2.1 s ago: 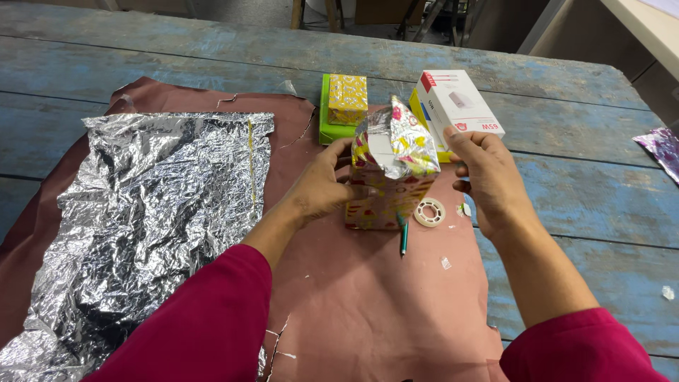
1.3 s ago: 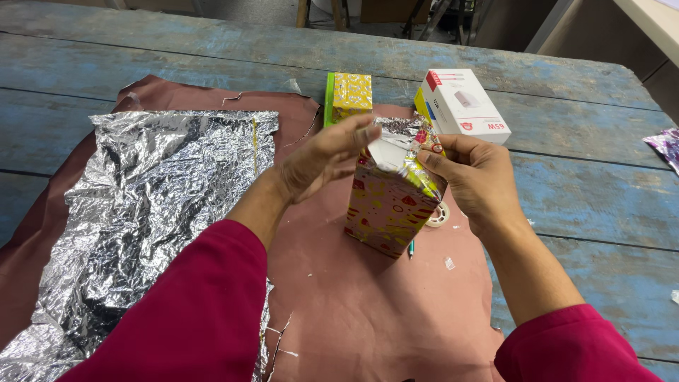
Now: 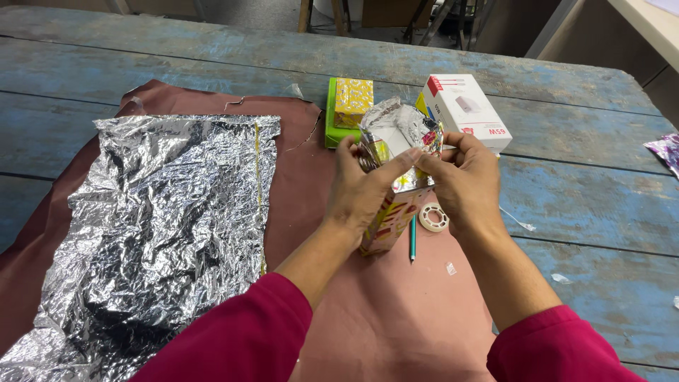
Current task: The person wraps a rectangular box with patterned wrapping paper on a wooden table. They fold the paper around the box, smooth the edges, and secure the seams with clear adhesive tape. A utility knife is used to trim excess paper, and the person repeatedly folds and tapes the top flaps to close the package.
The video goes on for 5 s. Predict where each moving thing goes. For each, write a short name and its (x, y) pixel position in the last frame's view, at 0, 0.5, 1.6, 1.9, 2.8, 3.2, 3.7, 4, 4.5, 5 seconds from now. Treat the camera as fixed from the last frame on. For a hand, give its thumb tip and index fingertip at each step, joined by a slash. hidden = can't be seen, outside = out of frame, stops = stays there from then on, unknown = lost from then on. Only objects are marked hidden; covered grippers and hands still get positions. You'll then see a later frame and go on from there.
box in pink patterned foil wrapping paper: (397, 175) (390, 172) (386, 185) (390, 180) (392, 172) (391, 176) (391, 173) (387, 178) (387, 189) (388, 188)
left hand: (411, 154)/(372, 138) (372, 133)/(371, 112) (374, 124)/(385, 92) (376, 120)/(396, 95) (390, 127)/(402, 103) (391, 122)/(406, 123) (385, 126)/(399, 124) (385, 131)/(388, 131) (411, 115)/(408, 132) (383, 142)/(394, 132)
right hand: (419, 153)/(428, 136) (410, 153)/(418, 138) (414, 156)/(409, 137) (421, 156)/(419, 141) (428, 146)/(423, 128) (432, 147)/(424, 130) (412, 147)/(439, 146) (413, 157)/(444, 142) (427, 147)/(443, 119) (423, 149)/(432, 122)

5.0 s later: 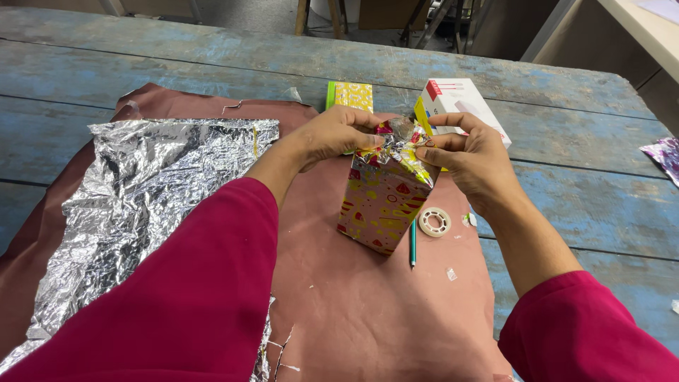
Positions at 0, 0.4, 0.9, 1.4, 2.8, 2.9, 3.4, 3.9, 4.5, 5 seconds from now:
left hand: (380, 144)/(391, 134) (383, 146)/(385, 133) (386, 159)/(389, 143) (374, 125)/(388, 146) (395, 159)/(397, 148) (393, 144)/(395, 138) (384, 153)/(388, 142) (381, 151)/(386, 153) (373, 161)/(392, 153) (369, 161)/(384, 154)
right hand: (420, 152)/(429, 124) (412, 155)/(416, 144) (396, 160)/(401, 145) (394, 166)/(398, 147) (393, 167)/(401, 144) (394, 169)/(404, 145) (399, 157)/(405, 144) (417, 158)/(411, 163) (413, 166)/(402, 155) (412, 170)/(398, 158)

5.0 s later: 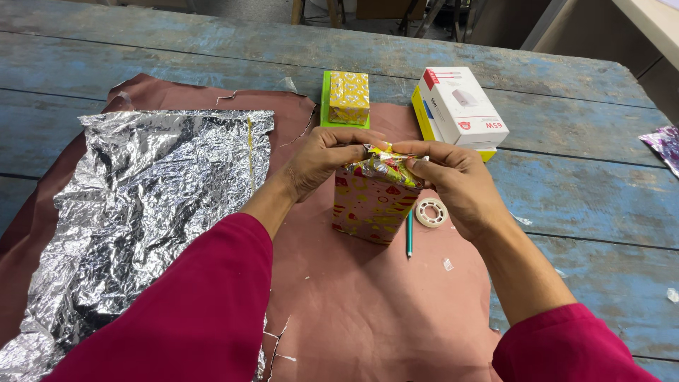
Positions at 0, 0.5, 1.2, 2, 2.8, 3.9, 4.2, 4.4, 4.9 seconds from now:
box in pink patterned foil wrapping paper: (375, 193) (376, 190) (380, 190) (390, 175) (392, 177) (390, 171) stops
roll of clear adhesive tape: (431, 212) (431, 212) (431, 212) (431, 212) (431, 212) (468, 148) (471, 114) (466, 111) (458, 110)
left hand: (368, 154)/(383, 147) (369, 117)/(384, 121) (379, 155)/(383, 128) (391, 157)/(385, 116) (438, 52)/(464, 87) (438, 98)/(451, 95) (437, 96)/(450, 94) (438, 93)/(444, 93) (435, 88)/(437, 92)
right hand: (411, 163)/(397, 152) (412, 164)/(397, 162) (425, 150)/(418, 136) (409, 162)/(421, 123) (408, 154)/(421, 120) (469, 168)/(466, 161) (463, 133)/(464, 122) (458, 129)/(464, 120) (446, 129)/(461, 125)

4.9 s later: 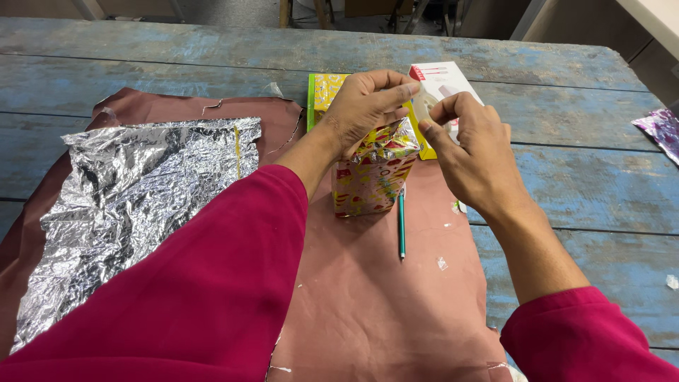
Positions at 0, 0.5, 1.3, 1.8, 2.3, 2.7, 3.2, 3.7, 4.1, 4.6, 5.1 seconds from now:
roll of clear adhesive tape: (424, 110) (436, 132) (431, 121) (427, 125) (427, 131) (429, 131) (430, 127) (426, 128) hidden hidden hidden
teal pen-style utility knife: (402, 222) (402, 222) (401, 219) (469, 162) (520, 102) (525, 97) (520, 96) (506, 87) (481, 87) (497, 94) (479, 154)
left hand: (413, 87)/(417, 90) (396, 65)/(402, 69) (406, 93)/(387, 57) (403, 94)/(389, 60) (407, 95)/(394, 63) (410, 93)/(393, 64) (410, 88)/(386, 69) (408, 93)/(391, 72) (407, 95)/(393, 74) (405, 94)/(388, 73) (402, 82)/(387, 64)
right hand: (426, 127)/(442, 121) (444, 115)/(444, 109) (400, 216)/(424, 215) (481, 152)/(473, 159) (462, 98)/(458, 102) (465, 96)/(462, 100) (451, 98)/(453, 99) (436, 105)/(451, 103) (426, 111)/(440, 103) (432, 112)/(444, 109) (439, 161)/(450, 158)

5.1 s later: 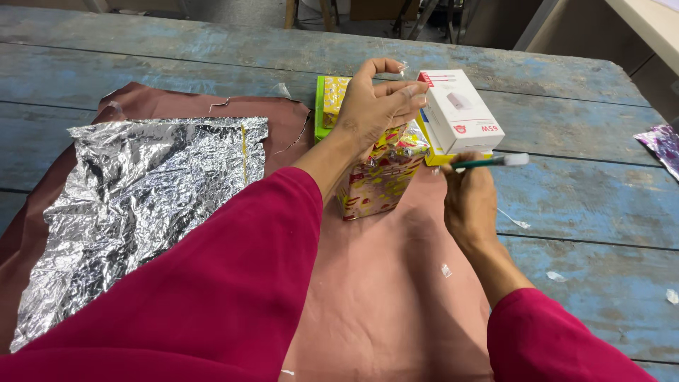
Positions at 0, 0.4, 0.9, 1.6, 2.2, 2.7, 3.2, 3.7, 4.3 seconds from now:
teal pen-style utility knife: (488, 162) (445, 186) (408, 218) stops
strip of clear tape: (408, 81) (405, 77) (408, 79) (413, 84) (431, 77) (477, 83) (462, 103) (438, 98) (378, 106)
left hand: (414, 89)/(399, 71) (403, 85)/(396, 70) (401, 77)/(398, 71) (405, 76)/(405, 74) (399, 62)/(408, 60) (384, 54)/(383, 49) (373, 51)/(384, 43) (362, 142)/(374, 139) (360, 140)/(376, 139)
right hand: (446, 168)/(457, 165) (423, 211)/(427, 207) (451, 148)/(444, 155) (439, 112)/(434, 116) (456, 93)/(450, 97) (428, 107)/(477, 87) (397, 138)/(457, 106) (403, 124)/(438, 98) (392, 89)/(385, 107)

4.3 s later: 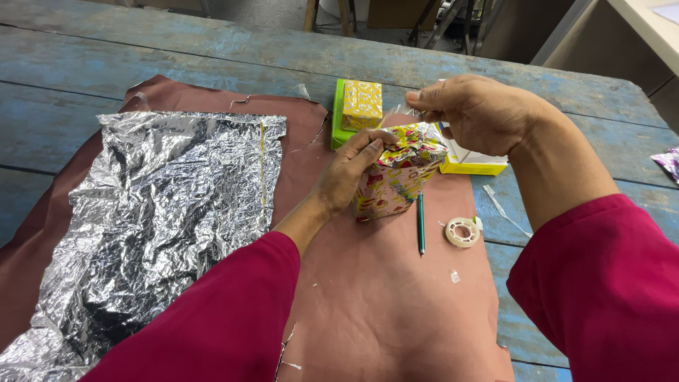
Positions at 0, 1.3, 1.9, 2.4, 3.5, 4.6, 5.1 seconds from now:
strip of clear tape: (401, 110) (405, 138) (404, 139) (404, 142) hidden hidden hidden
left hand: (379, 143)/(396, 143) (378, 143)/(395, 143) (380, 145)/(394, 145) (380, 146)/(394, 144) (380, 149)/(393, 146) (378, 119)/(394, 136) (379, 144)/(396, 148)
right hand: (417, 94)/(408, 112) (410, 133)/(418, 141) (413, 137)/(421, 138) (412, 143)/(429, 145) (424, 132)/(433, 125) (418, 147)/(428, 130) (419, 148)/(428, 132)

